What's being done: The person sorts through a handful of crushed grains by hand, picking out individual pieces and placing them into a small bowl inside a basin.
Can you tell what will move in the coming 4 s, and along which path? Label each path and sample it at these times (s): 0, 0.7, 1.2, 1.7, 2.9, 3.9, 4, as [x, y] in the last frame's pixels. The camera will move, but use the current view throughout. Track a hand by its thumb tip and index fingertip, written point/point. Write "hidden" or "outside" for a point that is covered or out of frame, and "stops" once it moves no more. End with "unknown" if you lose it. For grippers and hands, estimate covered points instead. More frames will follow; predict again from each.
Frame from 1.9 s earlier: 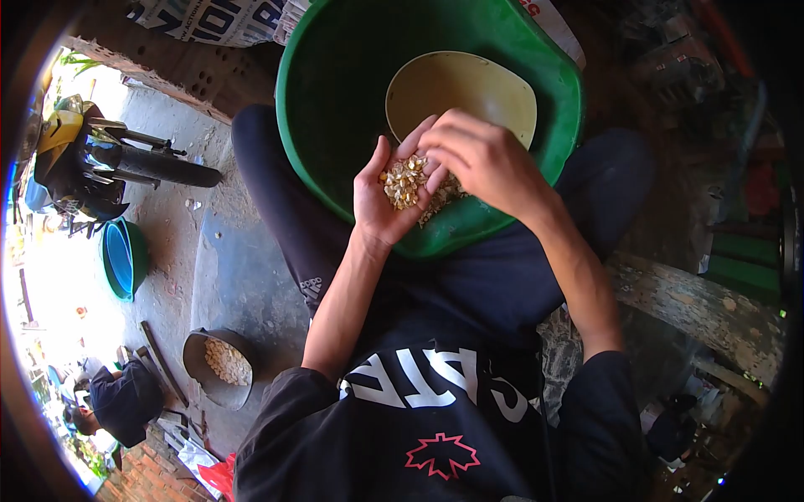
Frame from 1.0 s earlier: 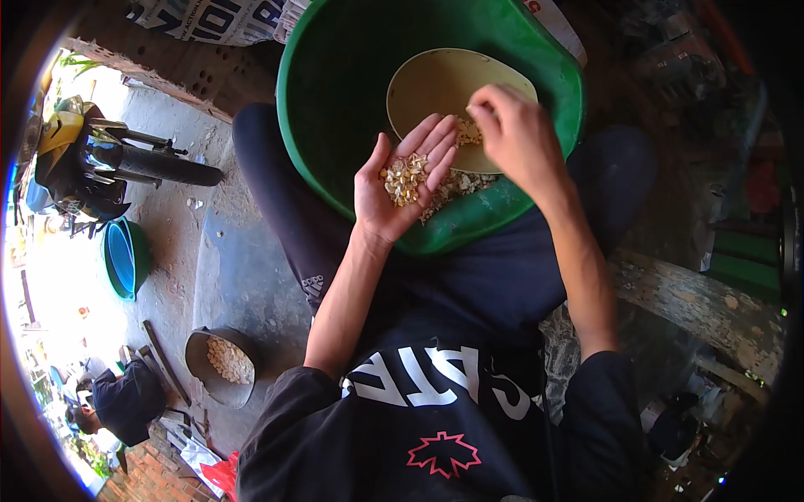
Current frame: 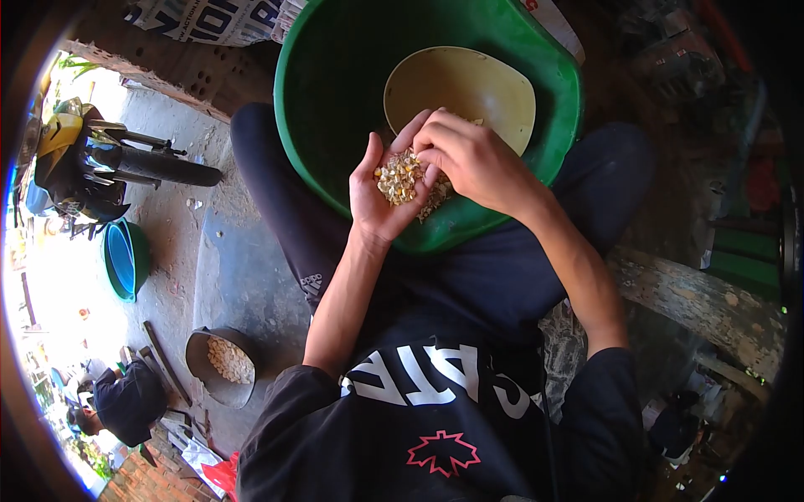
right hand: [429, 154]/[426, 148] [415, 155]/[416, 151] [445, 131]/[435, 119] [429, 159]/[428, 149] [430, 165]/[423, 156] [429, 159]/[424, 149] [429, 160]/[424, 149]

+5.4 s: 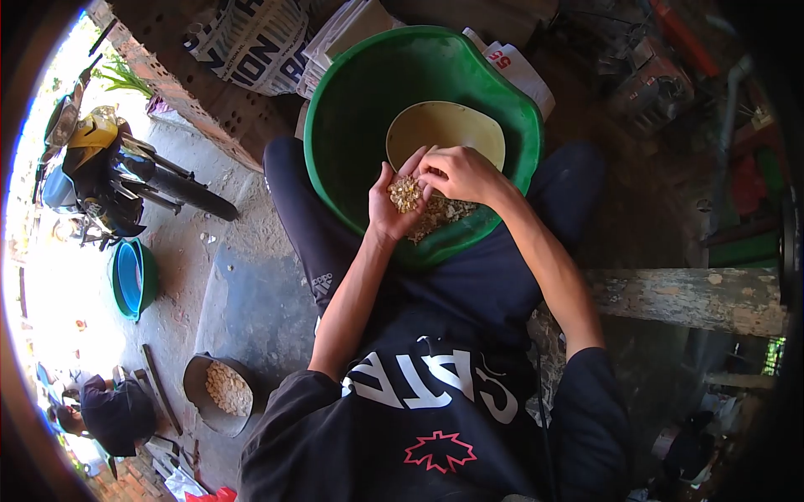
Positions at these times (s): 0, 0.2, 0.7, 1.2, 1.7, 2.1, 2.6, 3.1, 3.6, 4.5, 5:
handful of crushed grains: [404, 193] [404, 194] [406, 191] [417, 193] [410, 206] [400, 218] [398, 214] [394, 207] [393, 208] stops
left hand: [383, 158]/[426, 147] [383, 157]/[426, 146] [388, 154]/[430, 144] [402, 157]/[441, 151] [394, 168]/[426, 169] [386, 186]/[419, 177] [384, 181]/[416, 166] [377, 180]/[401, 156] stops
right hand: [426, 173]/[428, 170] [419, 180]/[419, 176] [422, 182]/[424, 175] [435, 185]/[436, 179] [426, 196]/[426, 189] [420, 196]/[422, 193] [428, 177]/[428, 176] [453, 142]/[457, 139] [416, 196]/[415, 189] [404, 209]/[400, 200] [404, 211]/[397, 202]

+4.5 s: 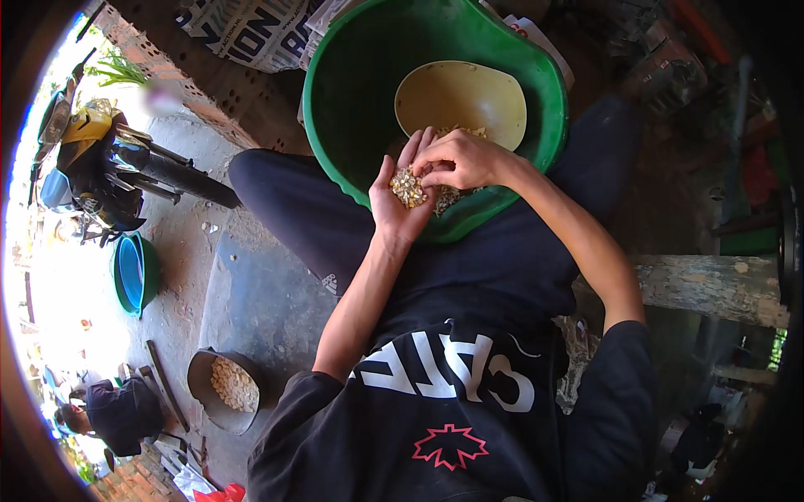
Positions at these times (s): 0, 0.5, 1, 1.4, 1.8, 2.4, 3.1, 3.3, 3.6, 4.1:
left hand: [387, 154]/[419, 129] [387, 153]/[419, 128] [383, 152]/[418, 128] [376, 154]/[402, 125] [388, 151]/[422, 135] [390, 154]/[417, 146] [387, 152]/[420, 134] stops
right hand: [425, 184]/[419, 175] [425, 187]/[416, 176] [419, 173]/[420, 168] [465, 108]/[475, 97] [426, 161]/[422, 156] [422, 168]/[421, 163] [422, 167]/[415, 162] [423, 163]/[420, 159] [427, 149]/[426, 146] [444, 123]/[447, 105]

